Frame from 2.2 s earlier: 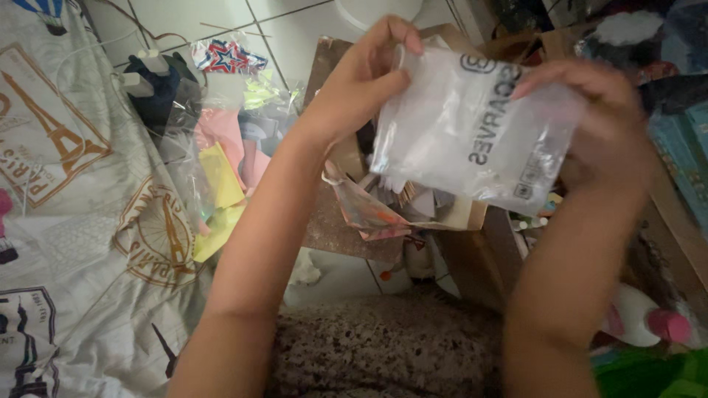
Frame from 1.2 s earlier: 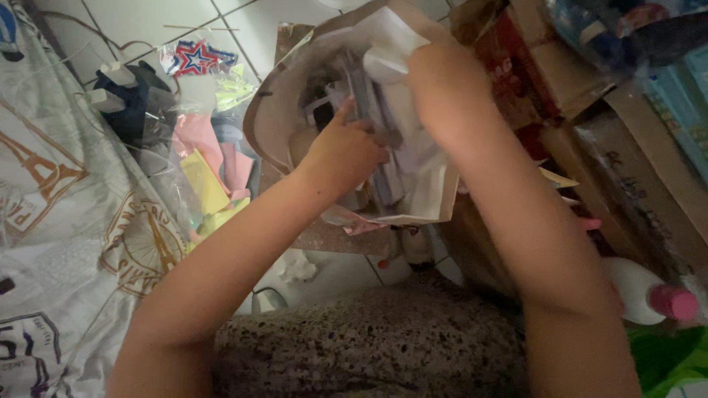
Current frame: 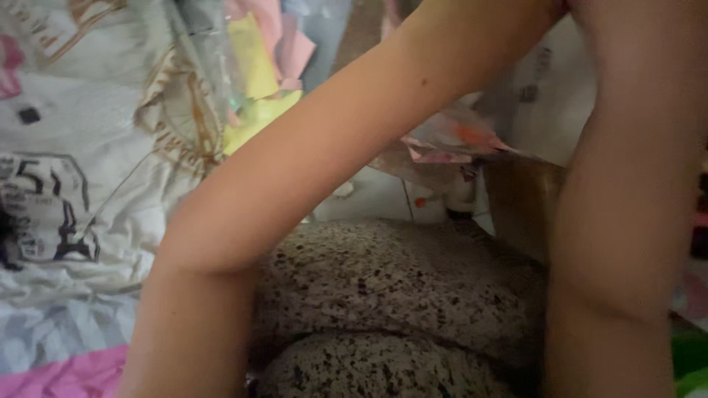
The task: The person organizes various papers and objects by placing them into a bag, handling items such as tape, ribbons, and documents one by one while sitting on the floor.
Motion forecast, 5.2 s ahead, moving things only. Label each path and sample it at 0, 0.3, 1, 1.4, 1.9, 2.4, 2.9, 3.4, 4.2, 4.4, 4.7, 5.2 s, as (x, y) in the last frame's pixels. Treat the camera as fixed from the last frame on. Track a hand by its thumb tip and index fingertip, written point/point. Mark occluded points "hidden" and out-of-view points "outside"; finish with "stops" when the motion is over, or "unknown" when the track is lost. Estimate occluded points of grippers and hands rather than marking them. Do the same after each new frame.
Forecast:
floral paper gift bag: (503, 119) (564, 58) stops
grey and white invitation card: hidden hidden outside outside outside outside outside outside (233, 55) (229, 55) (245, 48) (275, 37)
folded white paper sheet: hidden hidden hidden outside outside outside outside outside outside outside outside (179, 62)
clear plastic sleeve with pink and yellow papers: (263, 53) (262, 43) (258, 23) (243, 45) (234, 62) (193, 55) stops
yellow paper with pastel strips: (257, 119) (280, 129) (310, 142) (314, 168) stops
left hand: (482, 46)/(501, 45) (298, 47)/(327, 18) (308, 145)/(310, 145) (271, 91)/(242, 60) (264, 95)/(260, 63) (222, 57)/(233, 51) (208, 42)/(218, 38) (208, 52)/(232, 47) (253, 83)/(252, 83) (256, 82)/(256, 85) (222, 70)/(241, 68) (228, 100)/(246, 90)

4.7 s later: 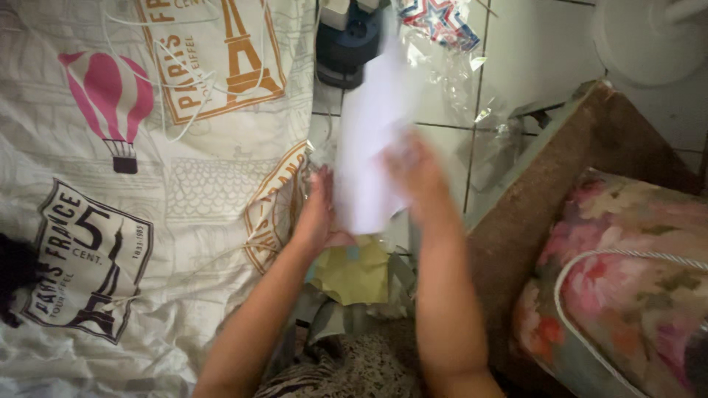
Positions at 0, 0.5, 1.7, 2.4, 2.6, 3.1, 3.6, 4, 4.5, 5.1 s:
floral paper gift bag: (617, 279) (617, 279) (617, 279) (617, 279) (671, 327) (624, 291) (611, 306) (587, 329) (593, 284) (593, 284)
grey and white invitation card: (347, 168) (383, 174) stops
folded white paper sheet: (371, 144) (307, 206) (346, 231) outside outside outside (646, 318) (646, 318) (646, 318) hidden
crumpled white paper scrap: (387, 305) (387, 305) (387, 305) (387, 305) (387, 305) (387, 305) (387, 305) (387, 305) (387, 305) (370, 286)
left hand: (313, 177)/(324, 168) (300, 195)/(320, 187) (340, 221)/(342, 201) outside outside (663, 377)/(684, 360) unknown
right hand: (384, 146)/(402, 122) (338, 237)/(335, 207) (368, 235)/(401, 202) outside outside (696, 330)/(686, 317) outside outside (699, 373)/(703, 355) (362, 300)/(355, 283)

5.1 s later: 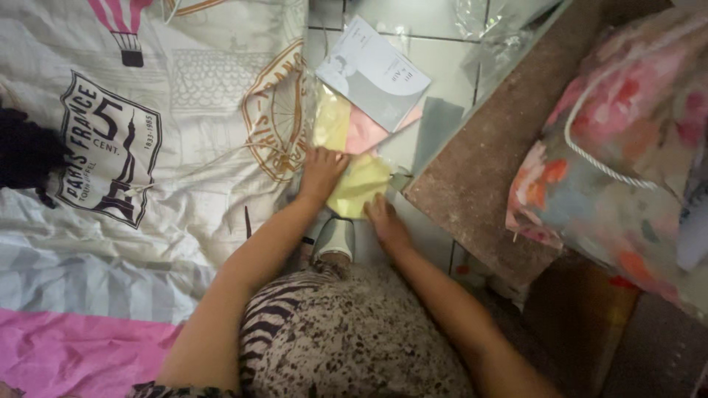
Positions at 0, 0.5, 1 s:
yellow paper with pastel strips: (358, 186) (374, 103) (383, 88)
crumpled white paper scrap: (382, 203) (389, 131) hidden
left hand: (338, 166)/(345, 156) (326, 99)/(333, 76) (328, 89)/(319, 58)
right hand: (374, 220)/(367, 204) (384, 139)/(386, 121) (360, 198)/(360, 171)

